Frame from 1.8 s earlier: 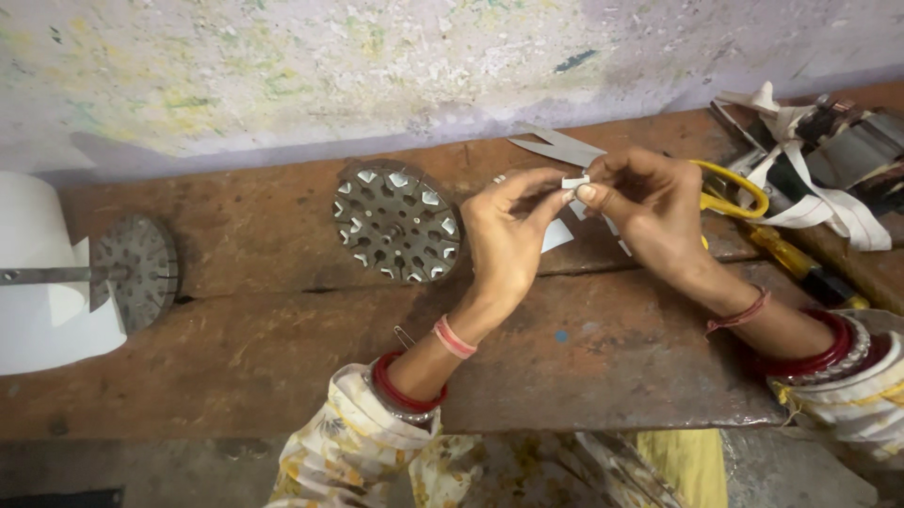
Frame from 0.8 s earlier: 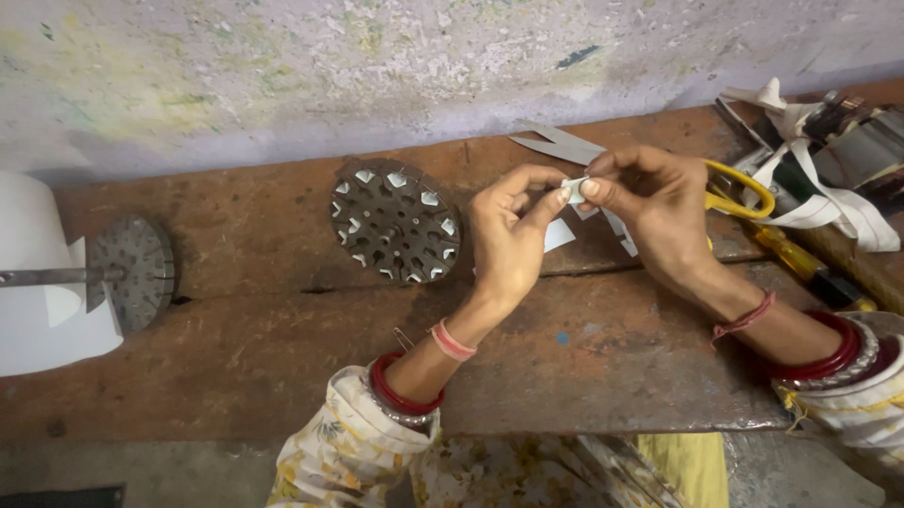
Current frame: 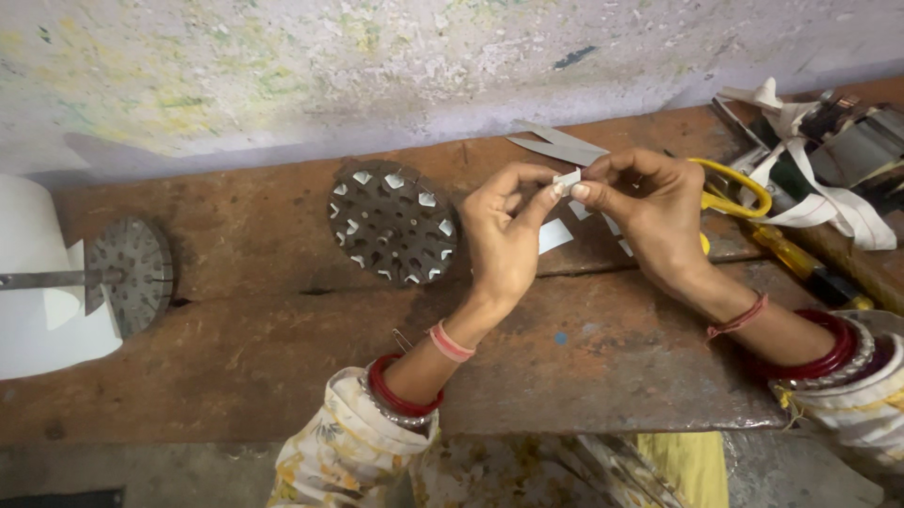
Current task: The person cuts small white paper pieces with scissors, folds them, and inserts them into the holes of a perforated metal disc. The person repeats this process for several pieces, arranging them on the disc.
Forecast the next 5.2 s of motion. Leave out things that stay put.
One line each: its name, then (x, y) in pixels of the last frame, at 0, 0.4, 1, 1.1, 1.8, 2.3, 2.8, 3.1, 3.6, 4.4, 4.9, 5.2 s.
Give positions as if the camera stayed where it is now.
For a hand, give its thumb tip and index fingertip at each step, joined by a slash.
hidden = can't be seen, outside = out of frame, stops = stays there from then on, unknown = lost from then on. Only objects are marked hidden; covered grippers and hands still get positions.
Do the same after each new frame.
small folded white paper piece: (566, 183) (571, 185) (570, 183) (570, 183) (569, 187) (553, 196) (556, 197) (555, 198) (552, 201) (558, 211) (569, 197) (564, 197)
left hand: (558, 189)/(557, 177) (560, 191)/(561, 178) (561, 189)/(560, 181) (561, 191)/(560, 184) (560, 193)/(556, 177) (549, 197)/(543, 190) (553, 197)/(542, 191) (550, 198)/(541, 187) (544, 199)/(537, 192) (551, 203)/(550, 198) (558, 204)/(548, 203) (555, 198)/(556, 202)
right hand: (579, 190)/(586, 177) (575, 196)/(580, 183) (577, 190)/(587, 174) (578, 188)/(587, 175) (578, 190)/(580, 181) (569, 195)/(570, 179) (571, 197)/(572, 177) (571, 197)/(574, 182) (571, 197)/(564, 182) (574, 216)/(573, 197) (592, 192)/(570, 175) (587, 209)/(571, 193)

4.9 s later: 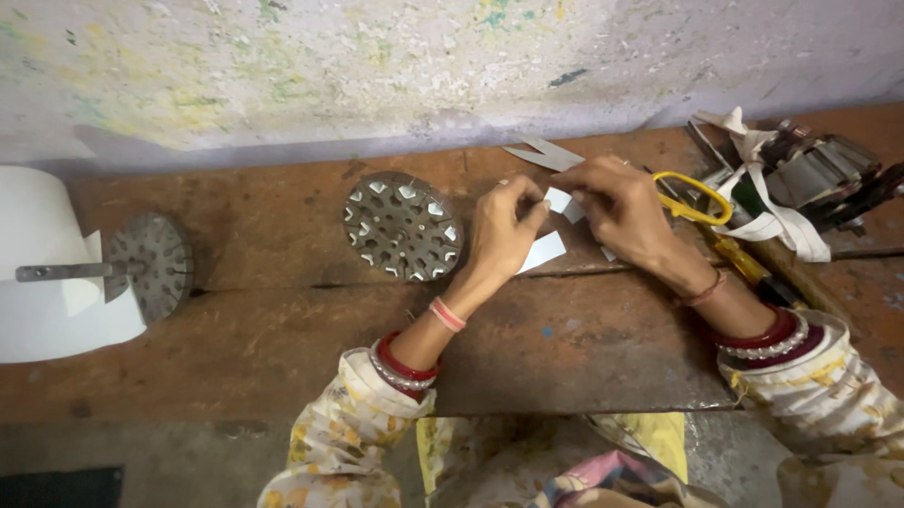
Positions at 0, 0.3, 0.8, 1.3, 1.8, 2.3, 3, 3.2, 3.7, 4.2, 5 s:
right hand: (578, 195)/(559, 179) (573, 211)/(559, 196) (569, 210)/(569, 186) (569, 198)/(564, 185) (569, 197)/(569, 192) (571, 192)/(567, 188) (569, 207)/(563, 194) (568, 212)/(565, 203) (566, 215)/(561, 204) stops

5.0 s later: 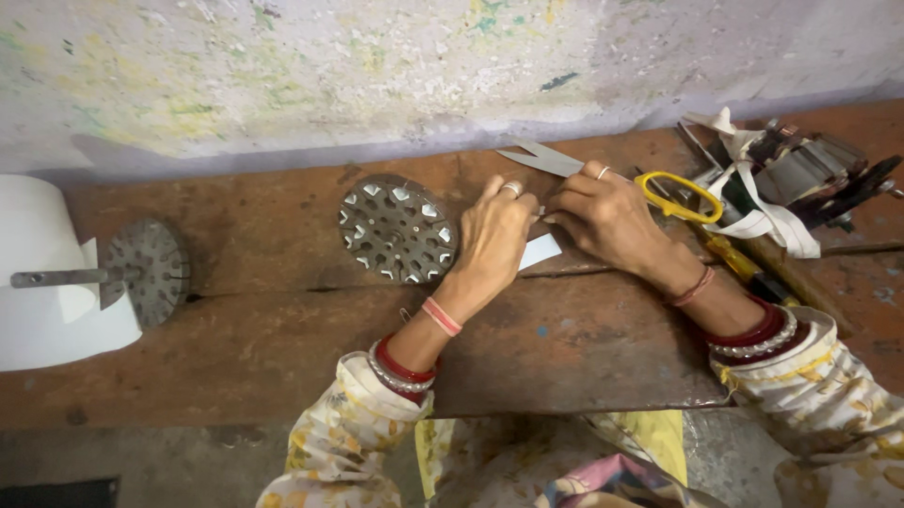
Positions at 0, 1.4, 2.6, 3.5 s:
small folded white paper piece: (541, 213) hidden (541, 191) (540, 193)
left hand: (530, 215)/(529, 217) (540, 207)/(535, 199) (537, 190)/(532, 180) (532, 193)/(534, 185)
right hand: (557, 218)/(555, 208) (559, 208)/(558, 199) (550, 189)/(553, 179) (548, 192)/(547, 177)

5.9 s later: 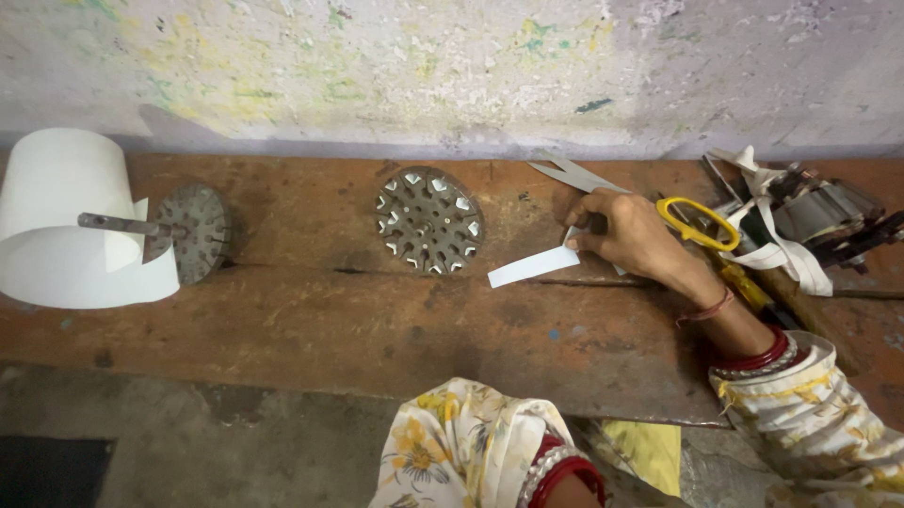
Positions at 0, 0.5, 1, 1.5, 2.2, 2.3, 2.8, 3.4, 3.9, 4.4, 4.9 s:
yellow-handled scissors: (633, 203) (633, 203) (633, 203) (633, 203) (633, 203) (633, 203) (633, 203) (633, 207) (639, 197) (651, 225) (656, 248)
small folded white paper piece: (571, 236) (570, 236) (583, 183) (577, 193) (566, 209) (567, 210) (573, 208) (552, 217) (547, 215) (550, 217) (553, 221)
right hand: (572, 247)/(574, 225) (574, 247)/(576, 226) (594, 196)/(592, 180) (585, 200)/(582, 192) (576, 211)/(569, 202) (576, 212)/(570, 202) (582, 208)/(583, 206) (592, 211)/(590, 178) (614, 194)/(590, 160) (600, 221)/(595, 191) (606, 244)/(602, 215)

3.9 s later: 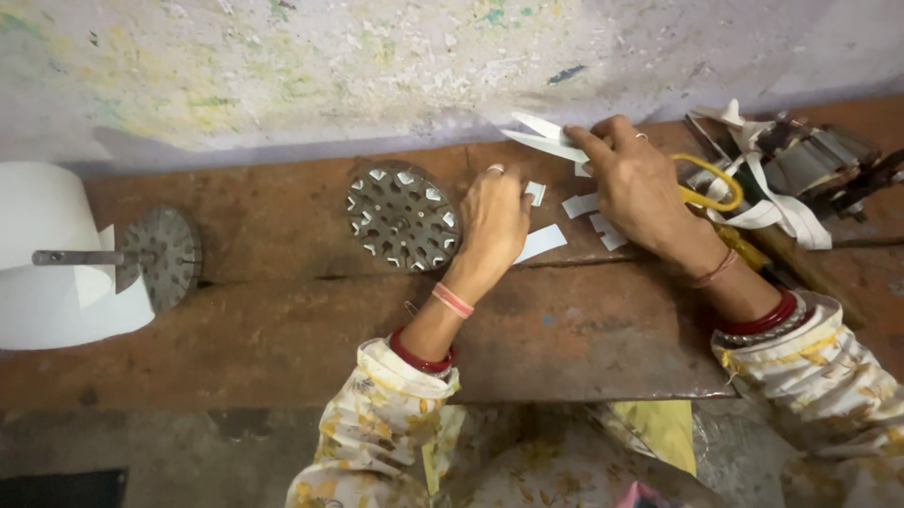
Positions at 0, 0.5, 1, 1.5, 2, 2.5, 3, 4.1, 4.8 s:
yellow-handled scissors: (624, 165) (640, 193) (648, 216) (652, 220) (665, 203) (657, 224) (690, 176) (648, 224) (648, 224)
left hand: (529, 198)/(518, 180) (527, 232)/(522, 221) (540, 234)/(529, 228) (536, 238)/(530, 238) (534, 234)/(526, 236) (534, 238)/(529, 241) (535, 235)/(525, 233) (532, 234)/(523, 234) (528, 233)/(525, 220)
right hand: (599, 164)/(571, 132) (588, 195)/(579, 163) (597, 217)/(589, 187) (603, 221)/(598, 194) (618, 196)/(615, 175) (603, 222)/(601, 199) (657, 157)/(650, 140) (647, 162)/(660, 152) (698, 202)/(711, 178)

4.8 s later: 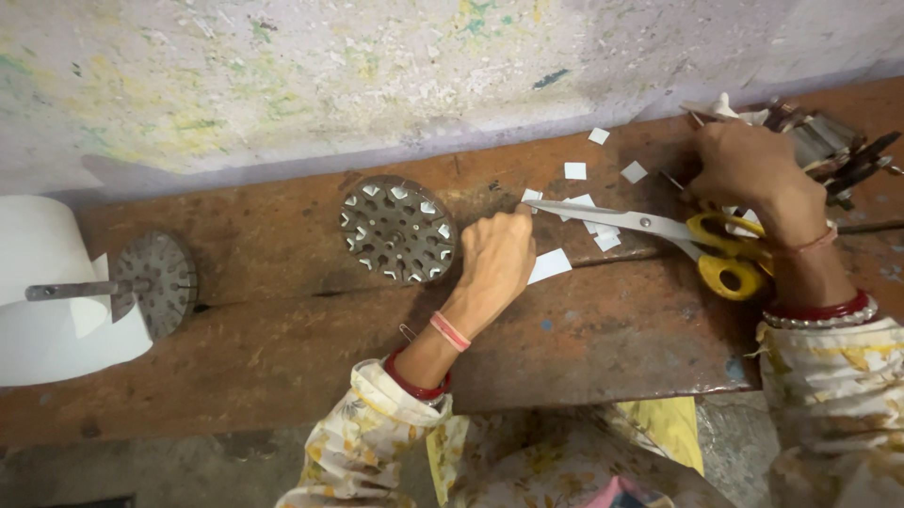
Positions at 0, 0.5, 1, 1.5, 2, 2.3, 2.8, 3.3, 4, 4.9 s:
yellow-handled scissors: (646, 223) (646, 223) (646, 223) (650, 217) (658, 220) (664, 222) (661, 226) (671, 216) (662, 206) (659, 217)
small white paper square: (599, 135) (601, 132) (464, 210) stops
left hand: (523, 235)/(519, 222) (527, 233)/(522, 221) (528, 230)/(524, 231) (527, 235)/(522, 230) (528, 242)/(525, 243) (531, 245)/(526, 242) (533, 250)/(526, 249) (532, 247)/(527, 245) (531, 229)/(534, 208) (540, 245)/(532, 231)
right hand: (690, 195)/(701, 171) (600, 135)/(602, 124) (534, 171)/(521, 147) (575, 210)/(582, 180) (567, 211)/(567, 188) (568, 211)/(564, 195) (564, 211)/(570, 194) (572, 199)/(575, 180) (572, 185)/(576, 169) (565, 207)/(568, 190)

